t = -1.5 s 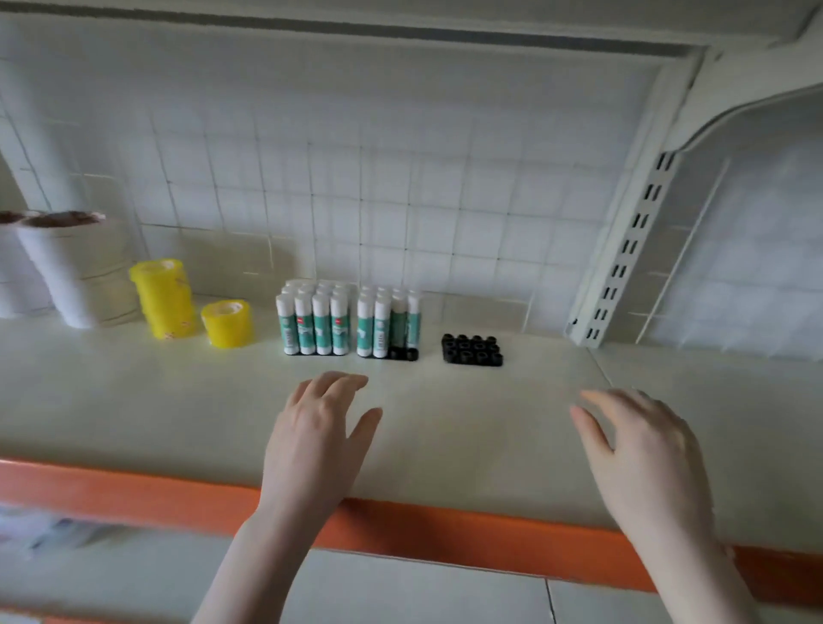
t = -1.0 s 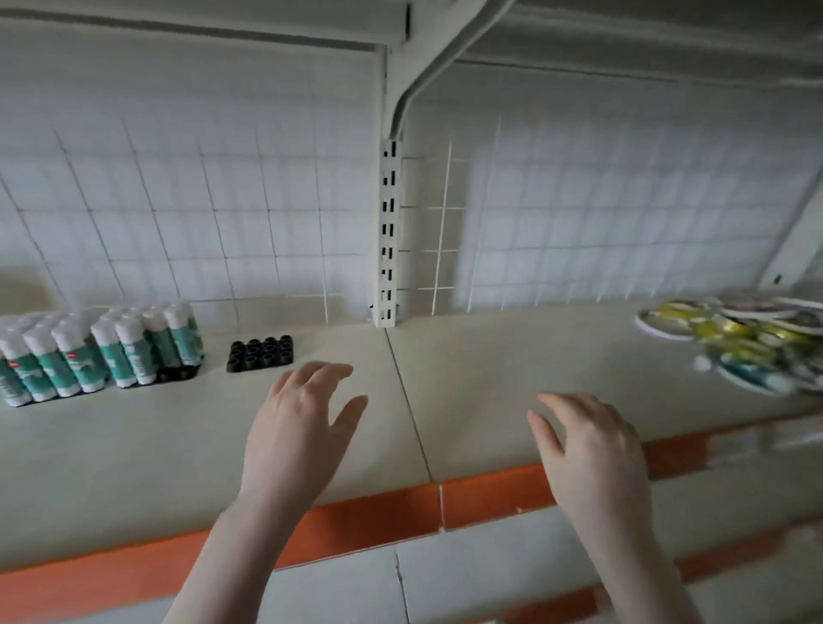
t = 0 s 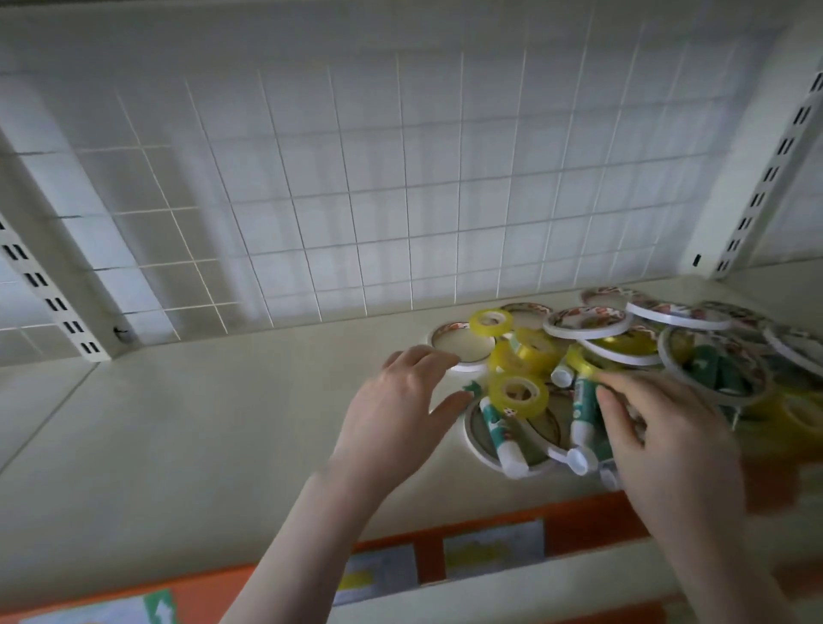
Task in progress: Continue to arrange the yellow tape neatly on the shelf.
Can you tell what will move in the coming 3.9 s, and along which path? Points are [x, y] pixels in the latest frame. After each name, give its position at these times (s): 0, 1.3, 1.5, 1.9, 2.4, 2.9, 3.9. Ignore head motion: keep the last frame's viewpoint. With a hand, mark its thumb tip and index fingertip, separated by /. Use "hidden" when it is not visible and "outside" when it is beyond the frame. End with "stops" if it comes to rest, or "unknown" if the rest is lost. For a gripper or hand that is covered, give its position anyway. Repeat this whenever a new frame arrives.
small yellow tape roll: [517, 394] [458, 376] [455, 375] [436, 379] [228, 434] outside outside
thin white tape roll: [678, 315] [651, 306] [651, 307] [646, 292] [402, 359] outside outside
left hand: [471, 386]/[462, 351] [492, 383]/[463, 330] [488, 381]/[458, 330] [467, 386]/[438, 340] [262, 447]/[228, 391] outside outside
right hand: [610, 397]/[610, 378] [648, 310]/[649, 323] [664, 315]/[664, 327] [643, 314]/[641, 310] [402, 396]/[402, 399] outside outside

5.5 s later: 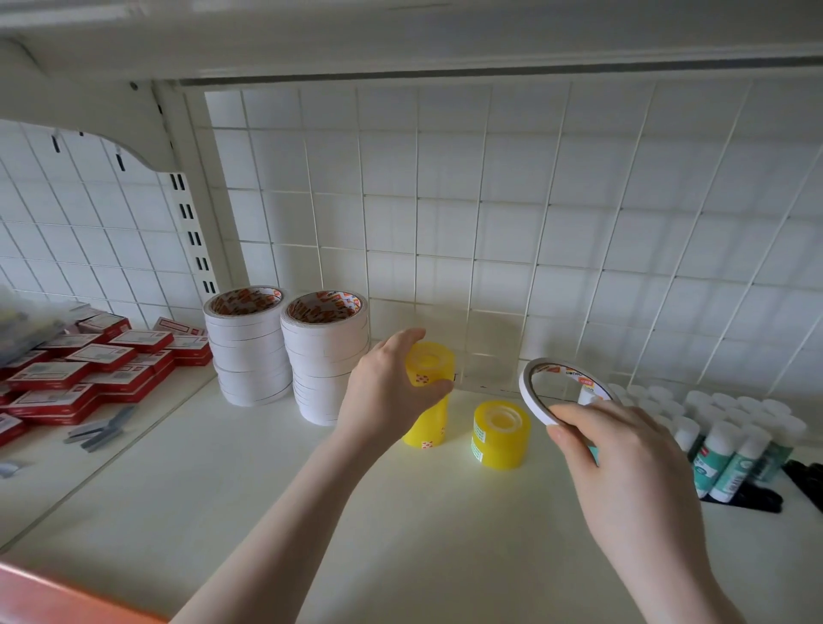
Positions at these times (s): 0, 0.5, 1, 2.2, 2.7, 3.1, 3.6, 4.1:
thin white tape roll: [570, 394] [568, 397] [535, 374] [230, 294] stops
left hand: [451, 380]/[426, 322] [450, 381]/[426, 328] [407, 371]/[391, 334] [166, 418]/[161, 387] [167, 419]/[162, 384] [168, 420]/[166, 384] [169, 422]/[163, 391] [428, 514]/[410, 466]
right hand: [562, 430]/[558, 431] [561, 433]/[554, 430] [528, 412]/[525, 409] [225, 305]/[222, 306] [227, 310]/[218, 309] [228, 309]/[233, 314] [293, 304]/[296, 301] [734, 535]/[750, 505]

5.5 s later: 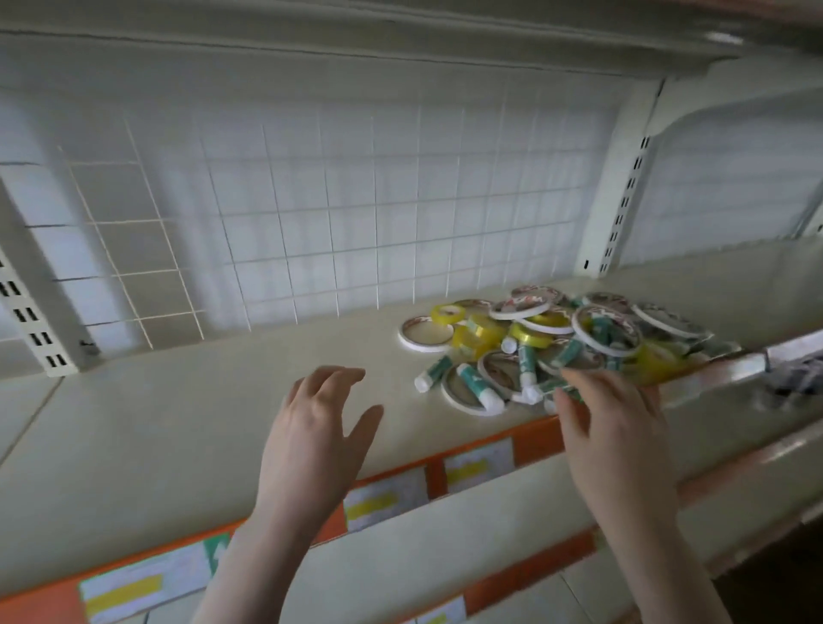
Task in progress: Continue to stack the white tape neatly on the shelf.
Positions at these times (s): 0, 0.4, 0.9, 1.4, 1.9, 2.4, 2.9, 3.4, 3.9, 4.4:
thin white tape roll: [607, 331] [607, 331] [604, 325] [630, 301] [636, 299] [575, 310] [373, 346] outside outside hidden
thin white tape roll: [521, 306] [521, 306] [521, 306] [526, 305] [523, 302] [467, 327] [186, 436] outside hidden hidden
left hand: [374, 413]/[360, 380] [475, 342]/[463, 315] [514, 329]/[497, 305] [539, 296]/[532, 284] [547, 303]/[539, 310] [510, 346]/[492, 352] [243, 481]/[229, 476] outside unknown
right hand: [564, 395]/[569, 374] [614, 356]/[619, 342] [596, 363]/[600, 349] [623, 337]/[625, 316] [631, 334]/[633, 313] [581, 345]/[583, 329] [387, 390]/[386, 392] outside outside unknown

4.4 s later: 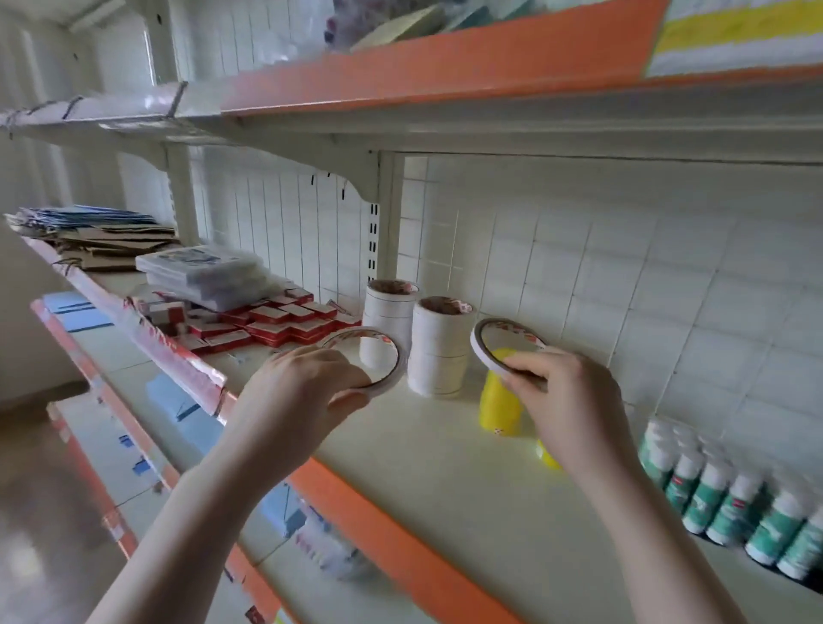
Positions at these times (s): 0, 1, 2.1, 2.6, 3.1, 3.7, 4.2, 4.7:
thin white tape roll: [511, 347] [437, 297] stops
thin white tape roll: [360, 360] [334, 291] [390, 276] stops
left hand: [361, 407]/[362, 394] [324, 312]/[329, 308] [388, 288]/[394, 287] [390, 290]/[392, 292] [389, 292]/[394, 290] [394, 288]/[410, 277] [385, 349]/[385, 325] [450, 485]/[452, 444]
right hand: [502, 372]/[512, 381] [430, 306]/[429, 305] [456, 343]/[460, 341] [466, 368]/[465, 361] [470, 386]/[463, 369] [471, 398]/[470, 383] [513, 435]/[526, 411] outside/[677, 623]

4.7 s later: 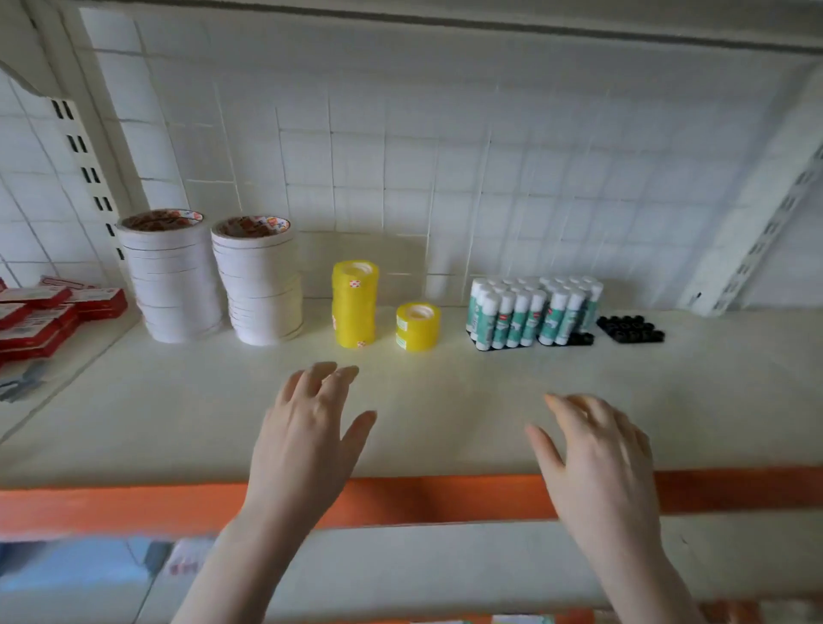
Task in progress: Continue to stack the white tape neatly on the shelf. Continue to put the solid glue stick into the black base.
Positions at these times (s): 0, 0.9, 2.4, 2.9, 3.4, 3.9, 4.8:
left hand: [370, 415]/[349, 378] outside outside outside outside outside outside
right hand: [538, 436]/[555, 408] outside outside outside outside outside outside

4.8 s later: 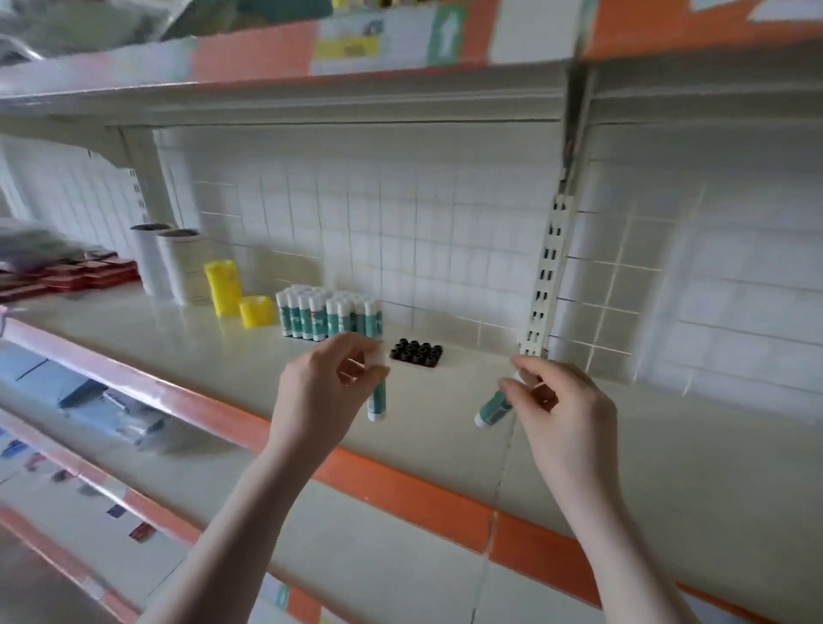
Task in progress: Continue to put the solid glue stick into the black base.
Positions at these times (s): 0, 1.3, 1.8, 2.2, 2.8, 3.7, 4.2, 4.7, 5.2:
green and white glue stick: [504, 400] [348, 322] [346, 325] [342, 323] [347, 326] [347, 326] [347, 326] [347, 326] hidden
green and white glue stick: [375, 385] [270, 326] [272, 328] [279, 323] [346, 301] [358, 324] [362, 326] [362, 326] hidden
left hand: [381, 372]/[381, 358] [274, 321]/[273, 308] [277, 321]/[276, 308] [284, 318]/[284, 305] [355, 291]/[356, 281] [362, 308]/[364, 306] [360, 329]/[363, 304] [419, 383]/[415, 347] [669, 488]/[656, 430]
right hand: [503, 385]/[511, 365] [353, 314]/[352, 306] [353, 311]/[353, 309] [350, 311]/[351, 306] [431, 353]/[437, 347] [433, 343]/[443, 337] [460, 331]/[473, 323] [606, 469]/[626, 451] outside

